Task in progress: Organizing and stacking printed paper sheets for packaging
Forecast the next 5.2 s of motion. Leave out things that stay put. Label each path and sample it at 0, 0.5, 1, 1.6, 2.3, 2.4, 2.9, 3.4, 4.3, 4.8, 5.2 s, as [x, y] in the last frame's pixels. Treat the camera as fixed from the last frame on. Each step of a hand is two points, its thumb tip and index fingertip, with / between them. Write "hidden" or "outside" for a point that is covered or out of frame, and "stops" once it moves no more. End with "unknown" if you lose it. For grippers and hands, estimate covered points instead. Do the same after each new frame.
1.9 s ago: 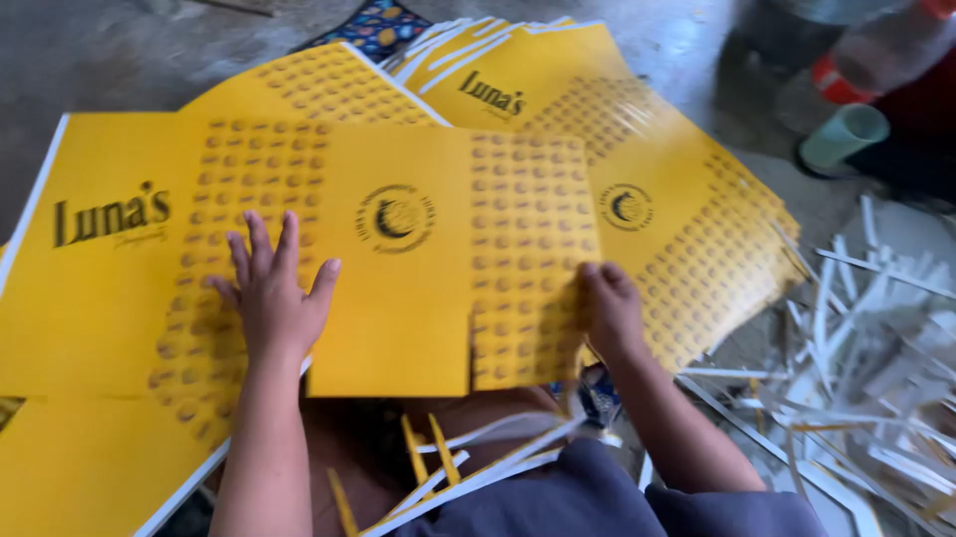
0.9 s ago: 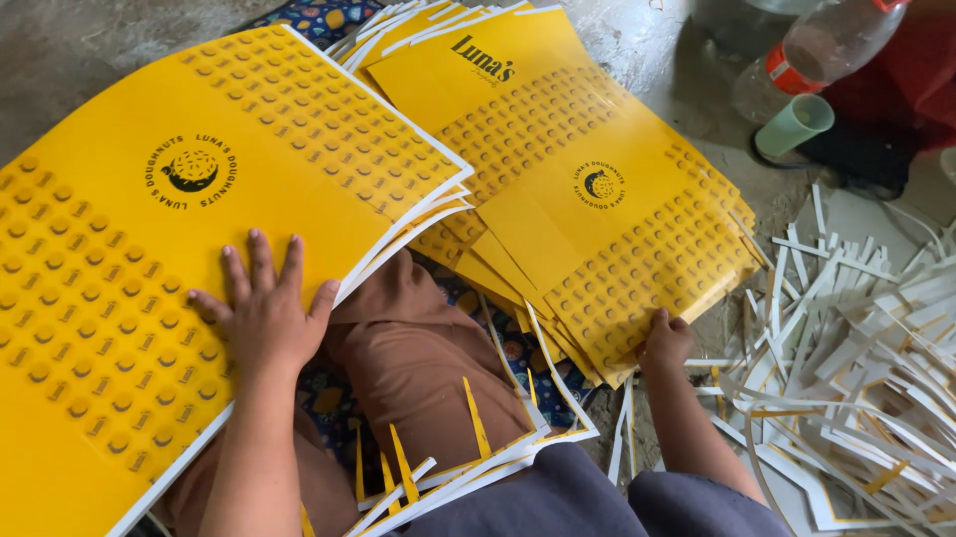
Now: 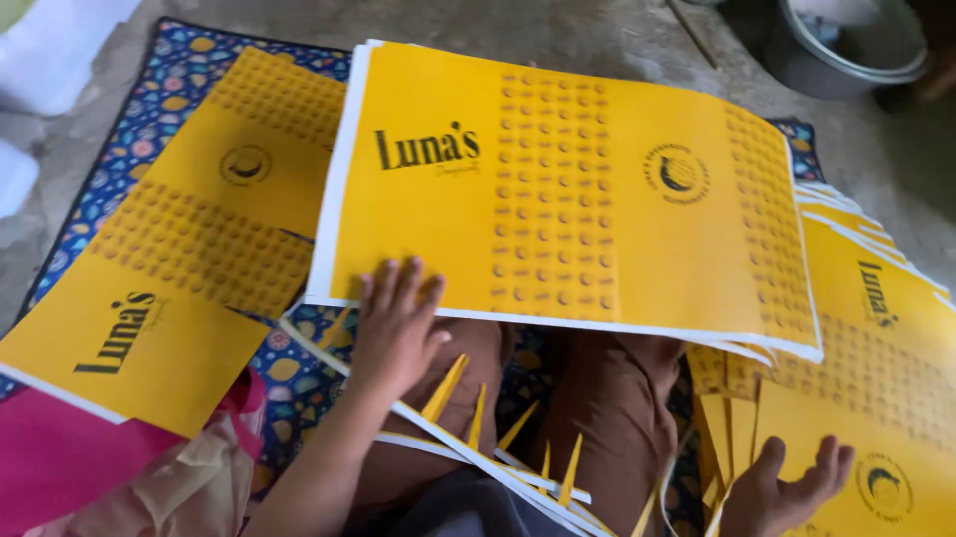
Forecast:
yellow Luna's printed sheet: [583, 201] [578, 198] [558, 183] [585, 184] [611, 190] [608, 190] [597, 187] [601, 196] [620, 185] stops
white paper edge strip: hidden hidden hidden hidden hidden hidden hidden [379, 284] [460, 311] [466, 320] [462, 321]
left hand: [449, 333]/[442, 275] [411, 319]/[425, 298] [442, 306]/[411, 282] [414, 365]/[411, 358] [389, 264]/[345, 223] [382, 254]/[335, 224] [388, 255]/[345, 213] [349, 259]/[332, 228] [468, 326]/[461, 340] [469, 328]/[461, 357] [458, 331]/[458, 343]
right hand: [777, 444]/[830, 442] [586, 321]/[600, 278] [645, 305]/[607, 286] [670, 261]/[663, 249] [567, 243]/[578, 204] [569, 243]/[578, 205] [567, 245]/[578, 208] [562, 226]/[578, 196] [567, 214]/[588, 186] stops

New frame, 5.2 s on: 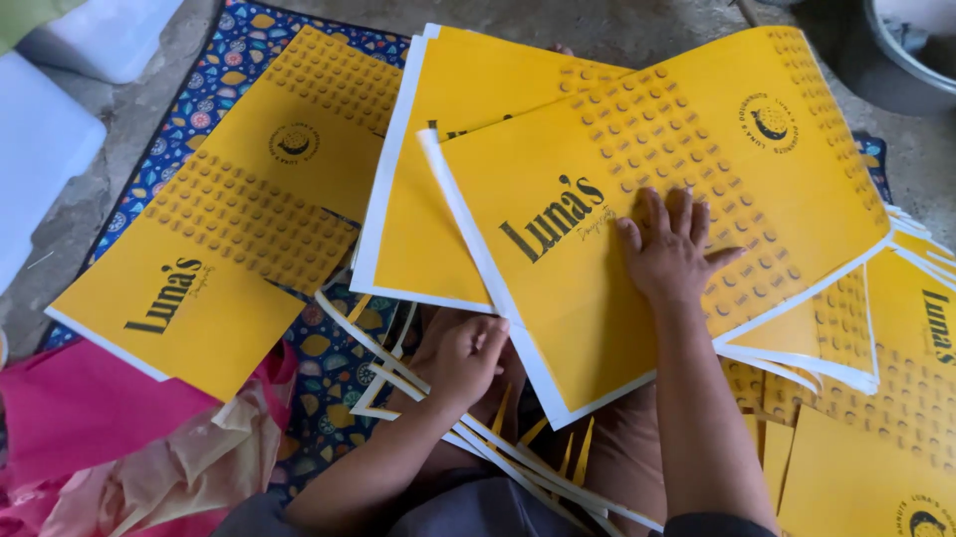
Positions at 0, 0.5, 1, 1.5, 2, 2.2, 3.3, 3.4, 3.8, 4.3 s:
yellow Luna's printed sheet: [680, 201] [686, 203] [680, 199] [680, 201] [682, 201] [678, 198] [684, 217] [686, 215] [693, 219] [694, 221]
white paper edge strip: [508, 318] [509, 291] [496, 273] [494, 303] [531, 375] [526, 391] [571, 404] [572, 402] [585, 400] [564, 402]
left hand: [504, 327]/[500, 339] [517, 299]/[509, 293] [499, 277]/[479, 245] [477, 292]/[448, 252] [523, 377]/[489, 318] [519, 394]/[487, 329] [607, 240]/[588, 188] stops
right hand: [629, 216]/[651, 191] [627, 217]/[650, 195] [625, 218]/[649, 194] [625, 217]/[650, 195] [628, 215]/[651, 192] [624, 214]/[647, 193] [575, 395]/[560, 412] [575, 397]/[559, 415] [614, 408]/[567, 407] [545, 403]/[539, 403]

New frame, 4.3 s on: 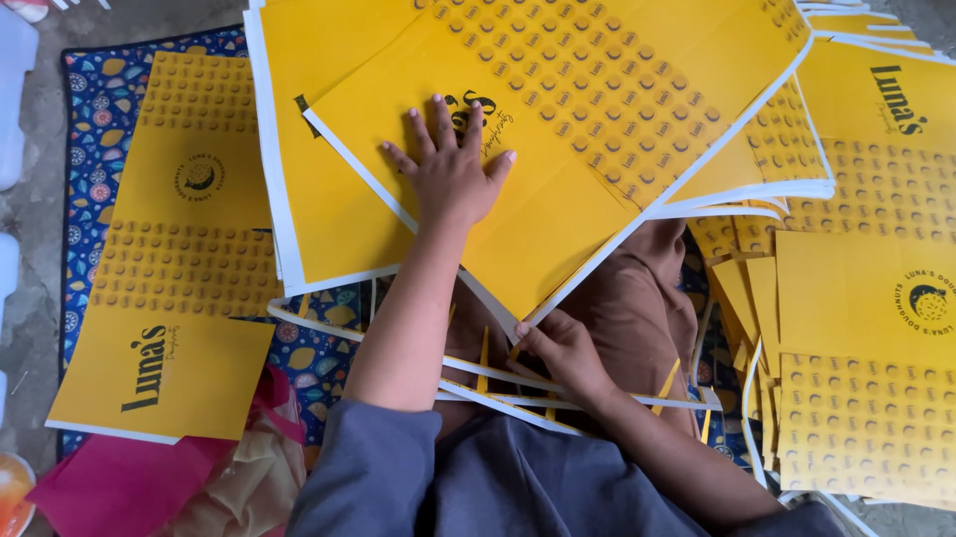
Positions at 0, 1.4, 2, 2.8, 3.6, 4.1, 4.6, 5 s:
yellow Luna's printed sheet: [590, 90] [607, 183] [605, 184] [585, 190] [573, 200] [486, 224] [462, 207] [465, 194]
white paper edge strip: [538, 318] [564, 339] [567, 339] [610, 346] [648, 354] [603, 373] [619, 378] [642, 385]
left hand: [511, 147]/[476, 103] [503, 168]/[469, 134] [521, 160]/[480, 103] [501, 164]/[470, 103] [479, 173]/[454, 115] [439, 163]/[409, 100] [653, 183]/[628, 118] [651, 184]/[627, 117]
right hand: [519, 326]/[516, 328] [550, 334]/[547, 352] [564, 366]/[546, 354] [618, 345]/[595, 369] [712, 336]/[677, 361] [641, 361]/[633, 355] [646, 366]/[625, 378] [677, 404]/[633, 397]

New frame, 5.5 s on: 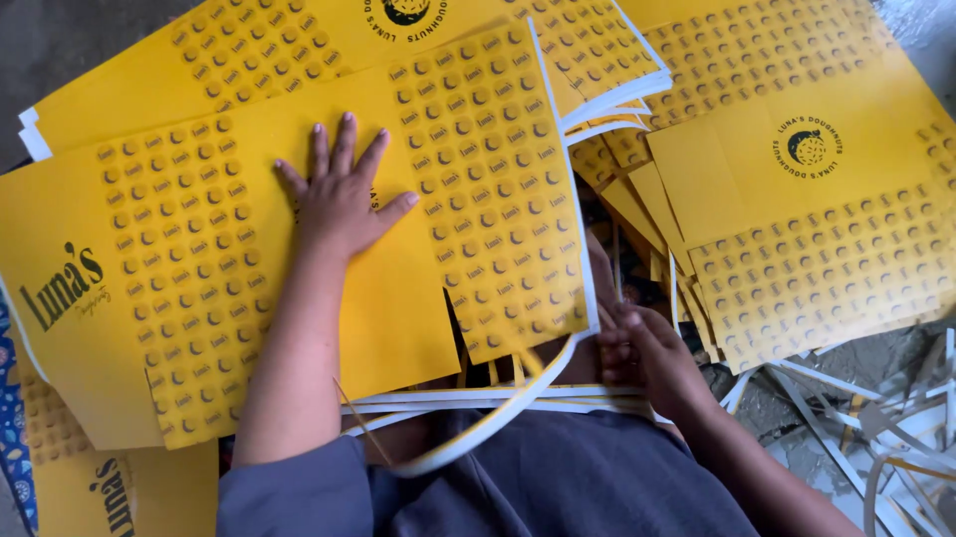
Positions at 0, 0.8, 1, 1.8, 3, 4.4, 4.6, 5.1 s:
yellow Luna's printed sheet: [269, 261] [256, 258] [254, 257] [257, 262] [257, 264] [728, 101] stops
white paper edge strip: [545, 380] [555, 392] [560, 399] [576, 401] [564, 382] [454, 375] stops
left hand: [414, 194]/[386, 133] [409, 219]/[389, 151] [411, 226]/[392, 157] [411, 228]/[394, 159] [422, 205]/[402, 142] [444, 320]/[448, 285] [383, 356]/[378, 325] [332, 393]/[313, 371]
right hand: [631, 313]/[618, 312] [598, 359]/[611, 381] [583, 316]/[578, 324] [577, 273]/[573, 286] [553, 253]/[546, 248] [822, 302]/[883, 319] [727, 262]/[736, 242] [508, 289]/[493, 267]

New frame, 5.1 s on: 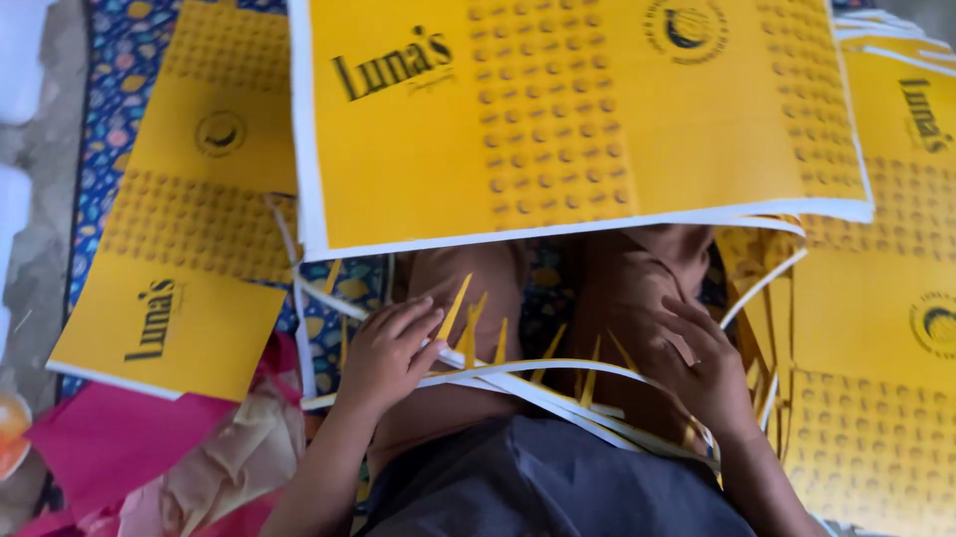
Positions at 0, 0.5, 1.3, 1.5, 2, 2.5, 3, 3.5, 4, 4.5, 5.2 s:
yellow Luna's printed sheet: [575, 104] [575, 104] [570, 113] [571, 112] [564, 109] [570, 115] [570, 108] [570, 109] [576, 118] [579, 102] [550, 147]
left hand: [448, 341]/[444, 312] [394, 269]/[391, 234] [381, 267]/[393, 243] [376, 257]/[387, 247] [373, 229]/[368, 231] [343, 253]/[314, 227] [387, 255]/[367, 231] [370, 241]/[363, 214] [382, 250]/[375, 227] [394, 255]/[379, 231] [248, 278]/[309, 224]
right hand: [654, 340]/[654, 314] [574, 270]/[573, 234] [580, 256]/[569, 228] [588, 247]/[570, 229] [561, 237]/[547, 216] [545, 246]/[546, 243] [523, 260]/[523, 232] [543, 251]/[526, 224] [496, 247]/[487, 228] [546, 168]/[555, 158] [479, 351]/[465, 346]

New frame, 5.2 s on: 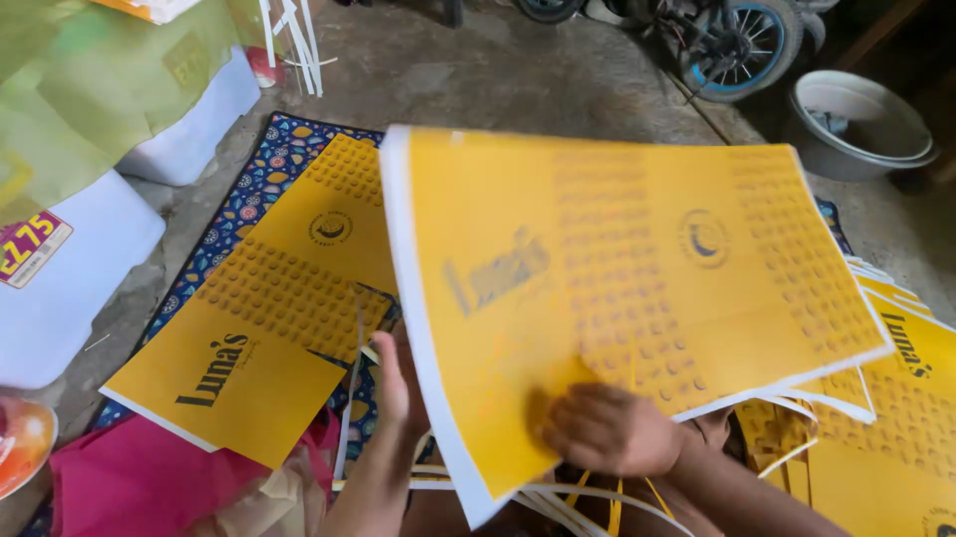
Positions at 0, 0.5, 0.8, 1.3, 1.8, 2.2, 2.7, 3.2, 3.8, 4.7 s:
yellow Luna's printed sheet: [627, 283] [644, 273] [651, 276] [641, 269] [643, 267] [668, 270] [665, 263] [662, 261] [686, 260] [683, 266]
white paper edge strip: hidden hidden hidden hidden [542, 408] [522, 370] [532, 382] [527, 377] [536, 385] [529, 403]
left hand: [376, 339]/[429, 306] [540, 415]/[541, 407] [551, 429]/[550, 433] [469, 348]/[461, 345] [444, 330]/[451, 336] [407, 338]/[414, 339] [525, 375]/[525, 383] [529, 377]/[531, 389] [555, 410]/[546, 429] [547, 421]/[550, 439]
right hand: [560, 440]/[548, 434] [698, 465]/[686, 397] [726, 454]/[706, 378] [625, 313]/[629, 276] [622, 308]/[627, 273] [628, 293]/[636, 266] [629, 290]/[638, 264] [630, 291]/[639, 266] [635, 283]/[649, 262] [635, 283]/[651, 262]

